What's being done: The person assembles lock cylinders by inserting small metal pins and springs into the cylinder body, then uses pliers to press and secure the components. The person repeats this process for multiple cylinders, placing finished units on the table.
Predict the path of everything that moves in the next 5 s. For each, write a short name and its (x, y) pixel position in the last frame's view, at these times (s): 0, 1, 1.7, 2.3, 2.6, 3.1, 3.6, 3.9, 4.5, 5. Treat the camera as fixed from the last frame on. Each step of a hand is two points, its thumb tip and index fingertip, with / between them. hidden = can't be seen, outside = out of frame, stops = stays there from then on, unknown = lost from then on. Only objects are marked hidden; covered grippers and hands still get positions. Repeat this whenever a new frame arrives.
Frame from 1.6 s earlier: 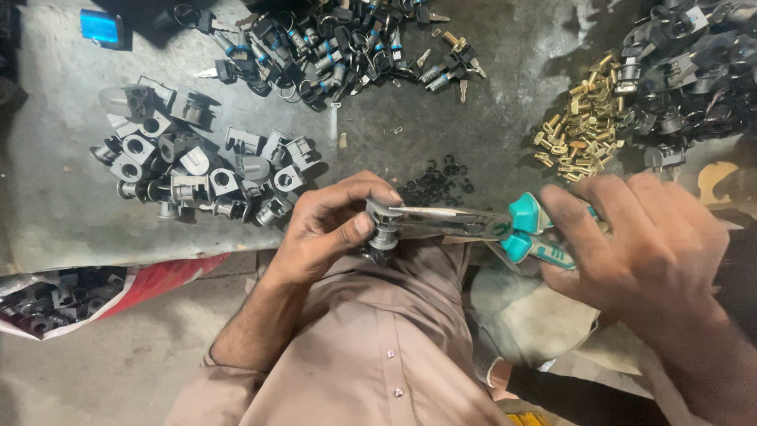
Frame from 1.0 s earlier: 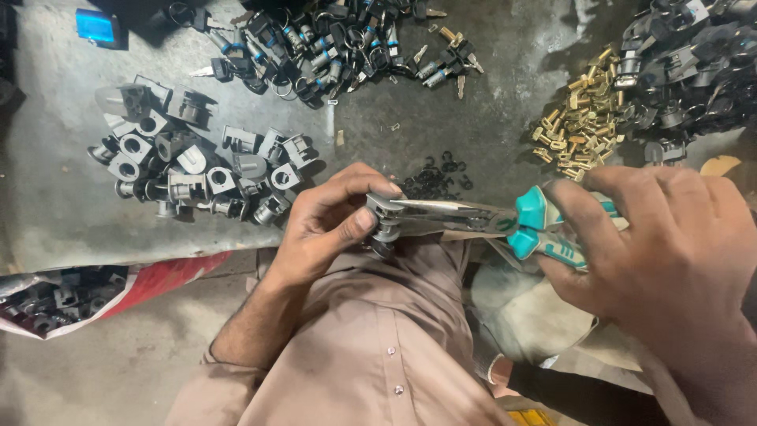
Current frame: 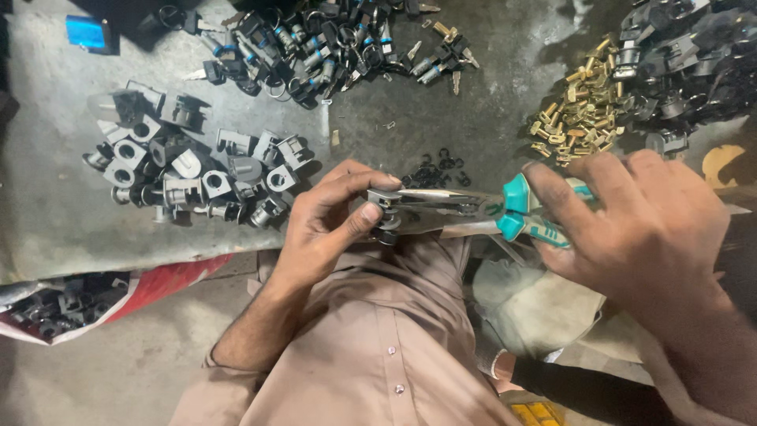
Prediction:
teal-handled needle-nose pliers: (504, 207) (523, 109) (523, 109) (523, 109) (518, 120) (545, 147) (513, 172) (497, 180) (513, 195) (510, 192)
gray lock assembly with key: (383, 213) (390, 163) (386, 179) (357, 137) (360, 151) (358, 150) (346, 165) (343, 184) (348, 193) (351, 190)
left hand: (376, 211)/(390, 184) (375, 179)/(385, 124) (365, 183)/(384, 138) (336, 151)/(347, 108) (332, 155)/(357, 115) (332, 159)/(356, 116) (311, 168)/(354, 128) (308, 185)/(349, 143) (314, 189)/(362, 155) (321, 185)/(365, 157)
right hand: (541, 207)/(542, 173) (409, 208)/(426, 167) (423, 186)/(401, 226) (486, 133)/(507, 109) (508, 163)/(536, 135) (579, 159)/(539, 141) (503, 197)/(511, 166) (503, 200)/(528, 168) (553, 218)/(581, 192) (550, 220)/(573, 188)

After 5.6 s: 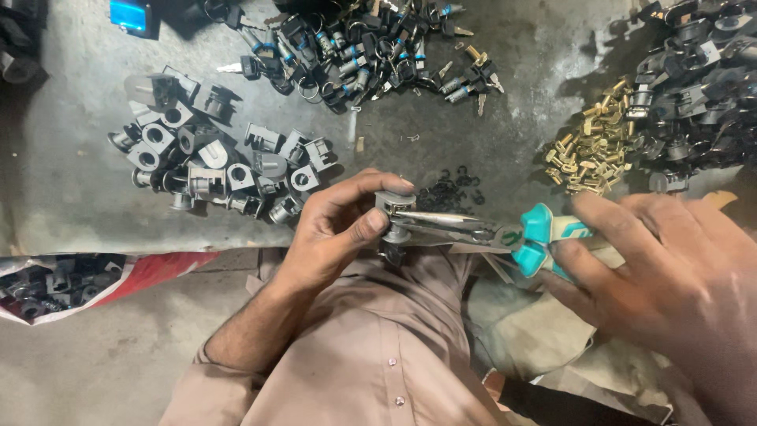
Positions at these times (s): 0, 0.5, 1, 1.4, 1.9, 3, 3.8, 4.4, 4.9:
teal-handled needle-nose pliers: (523, 239) (542, 223) (566, 159) (580, 154) stops
gray lock assembly with key: (395, 219) (383, 202) (413, 157) (437, 176) (445, 191) (451, 211) (466, 212) (456, 205) (452, 207)
left hand: (384, 220)/(406, 191) (372, 204)/(385, 178) (400, 165)/(408, 118) (426, 185)/(434, 139) (437, 195)/(451, 156) (445, 233)/(448, 175) (452, 220)/(460, 164) (438, 221)/(444, 155) (435, 218)/(442, 157)
right hand: (560, 280)/(574, 243) (565, 254)/(585, 236) (526, 191)/(551, 187) (450, 225)/(469, 185) (480, 200)/(459, 223) (468, 239)/(458, 231) (499, 233)/(477, 268) (465, 221)/(495, 228) (480, 241)/(475, 223)

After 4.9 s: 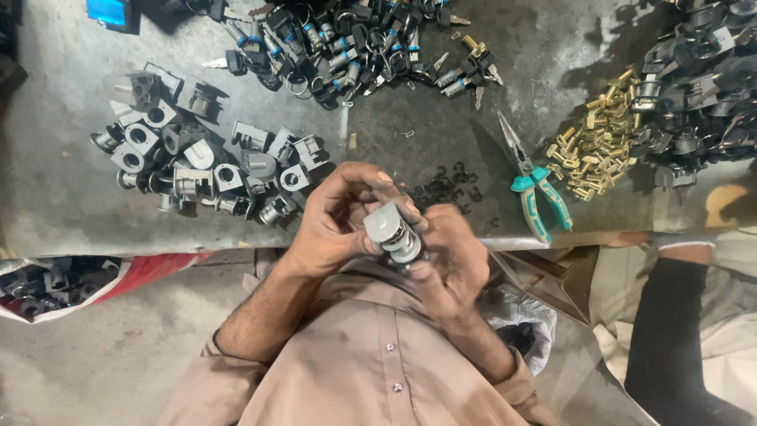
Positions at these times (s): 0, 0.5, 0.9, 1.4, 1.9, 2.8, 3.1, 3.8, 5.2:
teal-handled needle-nose pliers: (530, 179) (530, 179) (530, 179) (530, 179) (542, 202) (493, 249) (504, 262) (531, 258) (556, 176)
gray lock assembly with key: (393, 233) (394, 235) (395, 232) (370, 193) (368, 208) (357, 233) (361, 242) (368, 240) (421, 185)
left hand: (372, 246)/(384, 182) (375, 255)/(384, 178) (378, 250)/(389, 179) (349, 206)/(360, 153) (338, 210)/(367, 172) (330, 231)/(362, 191) (335, 241)/(370, 205) (346, 238)/(369, 204) (408, 201)/(410, 149)
right hand: (416, 270)/(421, 247) (405, 254)/(425, 246) (402, 256)/(394, 246) (493, 193)/(518, 182) (540, 220)/(530, 200) (505, 269)/(517, 257) (516, 280)/(543, 270) (548, 284)/(571, 265) (430, 236)/(441, 219)

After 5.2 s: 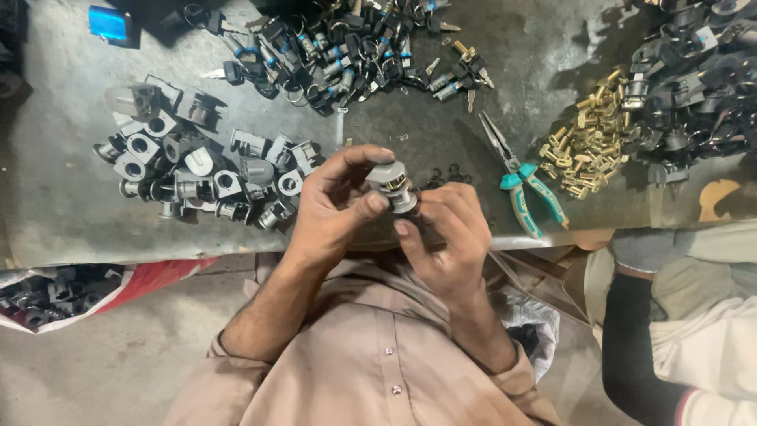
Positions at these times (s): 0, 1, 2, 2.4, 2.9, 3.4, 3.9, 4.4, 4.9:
gray lock assembly with key: (394, 188) (384, 228) (394, 229) (389, 226) (391, 231) (382, 222) (385, 223) (381, 222) (388, 222)
left hand: (382, 202)/(385, 157) (371, 254)/(377, 193) (375, 235)/(386, 176) (371, 243)/(378, 170) (375, 251)/(383, 172) (364, 235)/(376, 168) (366, 232)/(378, 169) (363, 232)/(374, 165) (372, 236)/(380, 167)
right hand: (402, 232)/(413, 218) (391, 253)/(389, 231) (432, 249)/(407, 251) (416, 251)/(395, 240) (397, 250)/(421, 250) (377, 272)/(419, 240) (412, 258)/(391, 244) (431, 227)/(402, 266) (399, 245)/(411, 240)

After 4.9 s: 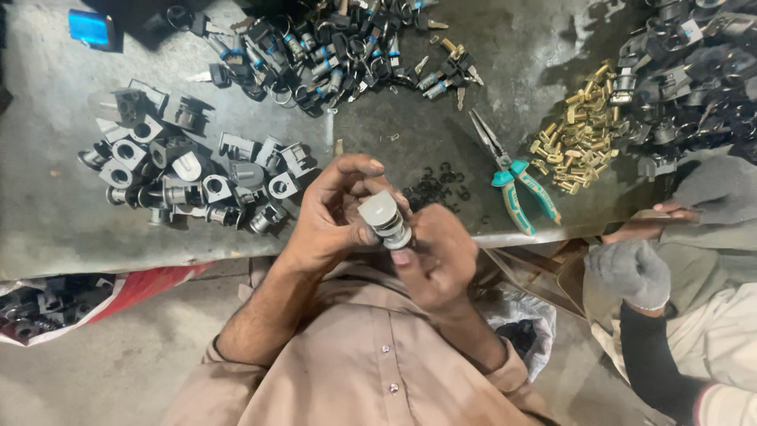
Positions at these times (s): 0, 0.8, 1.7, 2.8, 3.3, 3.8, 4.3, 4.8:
gray lock assembly with key: (386, 221) (502, 192) hidden hidden hidden hidden hidden hidden
gray metal lock housing: (122, 106) (122, 106) (122, 106) (102, 14) (432, 188) (423, 254) (441, 223) (430, 199)
small brass latch pin: (453, 49) (453, 49) (453, 49) (453, 49) (453, 49) (453, 49) (497, 4) (519, 13)
left hand: (370, 235)/(376, 166) (396, 250)/(392, 191) (411, 196)/(417, 165) (108, 46)/(86, 5) (394, 183)/(422, 147) (403, 267)/(417, 220) (404, 215)/(440, 184) (383, 207)/(425, 155)
right hand: (398, 244)/(409, 239) (532, 225)/(513, 214) outside (479, 251)/(492, 244) (546, 159)/(562, 144) (539, 18)/(549, 3) (533, 5)/outside (565, 11)/outside

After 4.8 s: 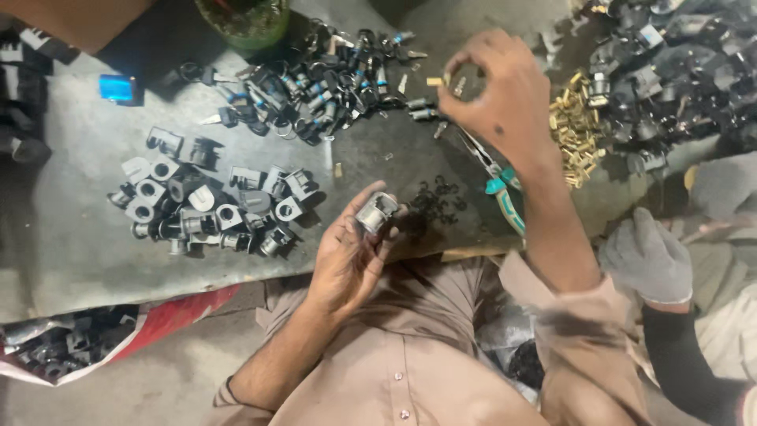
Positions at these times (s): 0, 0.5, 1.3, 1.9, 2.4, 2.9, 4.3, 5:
gray metal lock housing: (377, 213) (395, 215) (393, 198) (406, 195) (373, 192) (360, 172) (406, 172) (413, 205)
small brass latch pin: (438, 82) (410, 208) (398, 189) (403, 203) (364, 195) (360, 179) (385, 177) hidden
lock cylinder core with black-headed keys: (422, 104) (422, 104) (422, 104) (422, 104) (422, 104) (443, 59) (424, 187) (431, 217)
left hand: (343, 219)/(376, 184) (361, 224)/(401, 180) (367, 209)/(392, 175) (391, 199)/(399, 177) (359, 192)/(366, 168) (344, 183)/(351, 153) (393, 184)/(381, 153) (403, 220)/(390, 195)
right hand: (449, 88)/(456, 78) (448, 229)/(449, 196) (436, 216)/(420, 170) (445, 206)/(429, 156) (476, 94)/(466, 75) (459, 68)/(470, 56) (432, 209)/(450, 196) (449, 231)/(456, 219)

